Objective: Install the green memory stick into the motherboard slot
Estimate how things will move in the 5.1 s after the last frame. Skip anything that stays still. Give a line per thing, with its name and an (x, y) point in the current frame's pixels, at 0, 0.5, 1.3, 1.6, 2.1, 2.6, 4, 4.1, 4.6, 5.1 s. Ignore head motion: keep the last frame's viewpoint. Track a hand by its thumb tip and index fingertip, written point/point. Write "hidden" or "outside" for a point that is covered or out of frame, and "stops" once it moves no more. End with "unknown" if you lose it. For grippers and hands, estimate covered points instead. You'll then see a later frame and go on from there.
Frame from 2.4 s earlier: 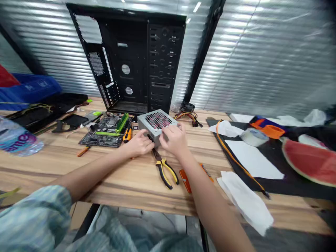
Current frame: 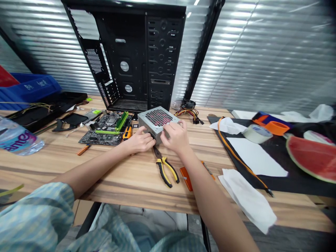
right hand: (163, 132)/(163, 133) (163, 132)/(163, 133) (164, 131)/(163, 132) (163, 131)/(163, 131) (163, 132)/(164, 132) (162, 131)/(163, 132) (156, 132)/(164, 131) (157, 133)/(164, 131) (159, 133)/(166, 131) (161, 133)/(168, 131)

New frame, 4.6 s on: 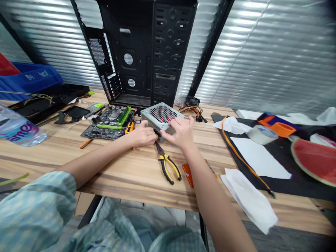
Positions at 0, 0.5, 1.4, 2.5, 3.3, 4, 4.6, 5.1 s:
left hand: (157, 138)/(154, 139) (156, 139)/(154, 140) (155, 138)/(153, 139) (154, 138)/(152, 139) (153, 137)/(150, 140) (152, 137)/(148, 140) (148, 137)/(146, 140) (149, 140)/(146, 142)
right hand: (162, 130)/(169, 128) (163, 130)/(170, 128) (165, 130)/(171, 127) (167, 129)/(172, 127) (167, 130)/(173, 127) (168, 130)/(173, 127) (169, 129)/(174, 127) (171, 129)/(176, 126)

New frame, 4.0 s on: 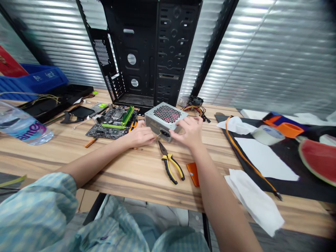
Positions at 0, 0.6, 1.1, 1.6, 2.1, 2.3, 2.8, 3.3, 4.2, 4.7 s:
left hand: (155, 137)/(151, 140) (151, 136)/(149, 139) (152, 139)/(149, 141) (152, 138)/(151, 142) (150, 135)/(149, 134) (145, 135)/(145, 134) (140, 119)/(147, 119) (112, 104)/(116, 107) (99, 114)/(106, 117) (118, 131)/(128, 127)
right hand: (171, 130)/(176, 127) (173, 129)/(177, 126) (175, 128)/(179, 126) (174, 128)/(179, 126) (172, 130)/(178, 125) (172, 128)/(177, 123) (142, 132)/(148, 114) (121, 103)/(126, 85) (101, 132)/(102, 112) (101, 123)/(108, 107)

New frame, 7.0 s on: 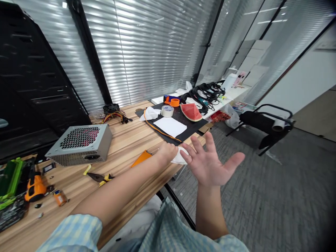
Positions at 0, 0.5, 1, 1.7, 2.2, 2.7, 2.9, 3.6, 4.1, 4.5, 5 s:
grey power supply unit: (81, 144) (81, 144) (81, 144) (81, 144) (81, 144) (81, 144) (81, 144) (81, 144) (81, 144) (82, 149) (90, 146)
white paper tissue: (180, 157) (179, 157) (173, 155) (173, 157) (177, 158) (175, 157) (179, 156) (175, 159) stops
left hand: (178, 154)/(176, 155) (171, 150)/(173, 151) (163, 145)/(165, 144) (167, 145)/(166, 145) (166, 154)/(166, 155) (169, 152)/(169, 152) (167, 152)/(167, 153) (110, 187)/(109, 182) (32, 215)/(38, 208) (37, 229)/(46, 215) (37, 220)/(49, 201)
right hand: (242, 156)/(203, 131) (186, 148)/(183, 133) (178, 151)/(170, 147) (178, 150)/(176, 143) (224, 155)/(199, 121) (189, 165)/(181, 126) (183, 148)/(176, 134) (181, 154)/(175, 146) (103, 166)/(102, 156) (98, 152)/(99, 140) (108, 146)/(108, 137)

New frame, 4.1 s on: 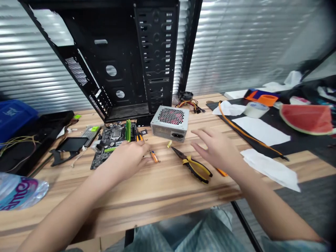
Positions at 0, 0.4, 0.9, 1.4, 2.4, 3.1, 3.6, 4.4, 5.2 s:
grey power supply unit: (170, 122) (170, 123) (175, 122) stops
white paper tissue: (271, 169) (271, 169) (271, 169) (271, 169) (271, 169) hidden hidden (256, 158) (186, 139)
small yellow-green stick: (170, 144) (170, 144) (170, 144) (170, 144) (170, 144) (155, 139) (53, 117) hidden hidden
left hand: (147, 157)/(147, 154) (147, 167)/(149, 161) (148, 161)/(151, 152) (157, 141)/(162, 123) (133, 168)/(143, 157) (138, 171)/(147, 161) (138, 173)/(146, 162) (137, 164)/(145, 161) (196, 176)/(195, 175)
right hand: (193, 142)/(191, 133) (185, 129)/(187, 118) (193, 126)/(194, 118) (190, 132)/(188, 130) (176, 140)/(174, 141) (157, 135)/(157, 135) (57, 118)/(63, 115) (261, 167)/(256, 163) (194, 139)/(190, 138)

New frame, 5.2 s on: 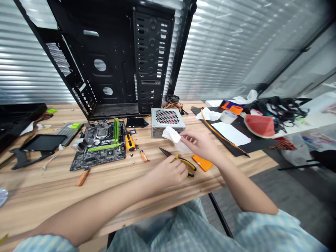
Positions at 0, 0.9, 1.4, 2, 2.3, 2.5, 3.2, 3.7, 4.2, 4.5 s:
white paper tissue: (175, 139) (156, 146) (157, 145) (158, 146) (160, 148) (166, 148) (159, 143) (155, 142) (167, 145) (168, 144)
yellow and black pliers: (177, 159) (169, 170) stops
left hand: (183, 173)/(181, 172) (183, 187)/(180, 186) (184, 190)/(181, 189) (186, 193)/(181, 192) (184, 194)/(181, 192) stops
right hand: (182, 139)/(178, 138) (159, 152)/(153, 145) (152, 156)/(150, 144) (151, 160)/(151, 144) (157, 159)/(153, 147) (163, 158)/(159, 147) (153, 151)/(152, 141) (150, 152)/(147, 141) (163, 154)/(159, 145) (159, 152)/(159, 142)

